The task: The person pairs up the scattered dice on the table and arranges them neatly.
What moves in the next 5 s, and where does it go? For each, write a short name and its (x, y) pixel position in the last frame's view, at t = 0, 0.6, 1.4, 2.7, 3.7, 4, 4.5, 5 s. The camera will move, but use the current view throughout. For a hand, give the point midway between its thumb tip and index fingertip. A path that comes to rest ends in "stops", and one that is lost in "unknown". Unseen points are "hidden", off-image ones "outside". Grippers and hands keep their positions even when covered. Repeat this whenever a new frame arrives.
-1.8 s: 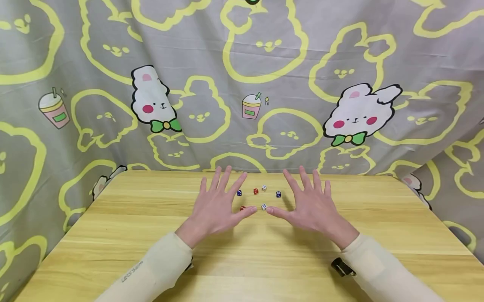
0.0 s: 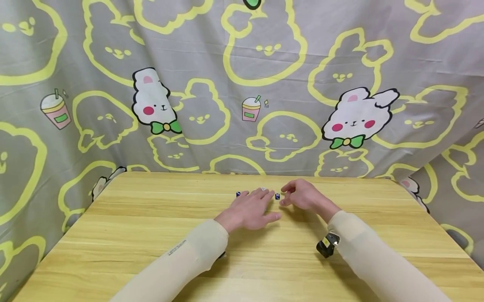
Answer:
blue die: (278, 196) (277, 196) (277, 200) (275, 206) (271, 223) (269, 228) (263, 241) (258, 249)
left hand: (278, 204) (279, 206) (280, 210) (279, 222) (272, 236) (273, 237) (263, 246) (257, 252)
right hand: (282, 198) (279, 200) (279, 204) (277, 212) (272, 228) (270, 233) (266, 247) (260, 257)

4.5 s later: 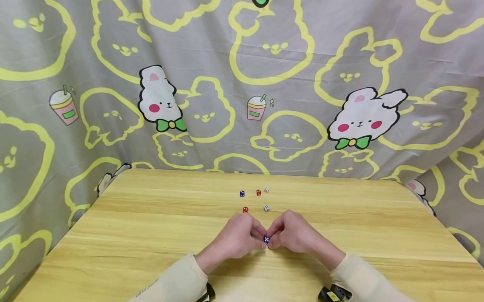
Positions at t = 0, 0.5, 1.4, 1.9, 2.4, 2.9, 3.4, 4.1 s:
blue die: (267, 240) (262, 248) stops
left hand: (267, 245) (261, 251) stops
right hand: (269, 246) (264, 256) (263, 255) (263, 255) (263, 255) (263, 256) (263, 255) (267, 247)

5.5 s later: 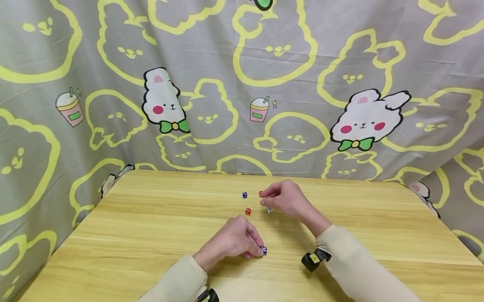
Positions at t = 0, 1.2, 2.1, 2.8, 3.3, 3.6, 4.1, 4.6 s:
right hand: (262, 201) (249, 193) stops

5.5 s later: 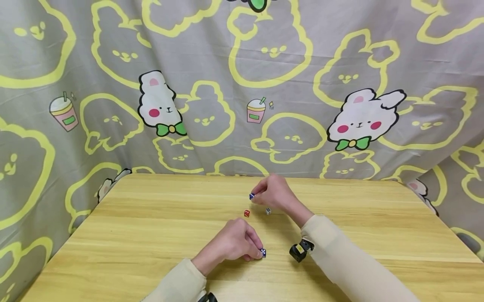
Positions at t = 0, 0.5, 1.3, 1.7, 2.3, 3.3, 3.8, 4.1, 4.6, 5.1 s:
blue die: (252, 196) (258, 200) (267, 214) (269, 227) (270, 243) (268, 251) stops
right hand: (252, 199) (259, 204) (268, 219) (270, 231) (272, 249) (269, 259) stops

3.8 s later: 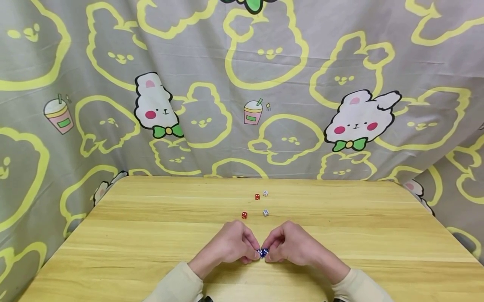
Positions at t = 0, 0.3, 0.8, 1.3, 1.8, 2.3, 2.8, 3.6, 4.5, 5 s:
left hand: (259, 258) (259, 258) (259, 257) (259, 257) (259, 257) (258, 257) (258, 257) (259, 257) (251, 238) (246, 224)

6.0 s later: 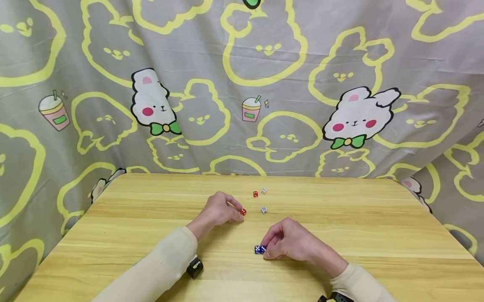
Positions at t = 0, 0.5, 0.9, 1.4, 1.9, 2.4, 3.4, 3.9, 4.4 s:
red die: (243, 211) (243, 211) (243, 212) (242, 213) (245, 219) (251, 227) (256, 235) stops
left hand: (243, 217) (244, 216) (244, 216) (243, 218) (246, 225) (252, 233) (256, 241) stops

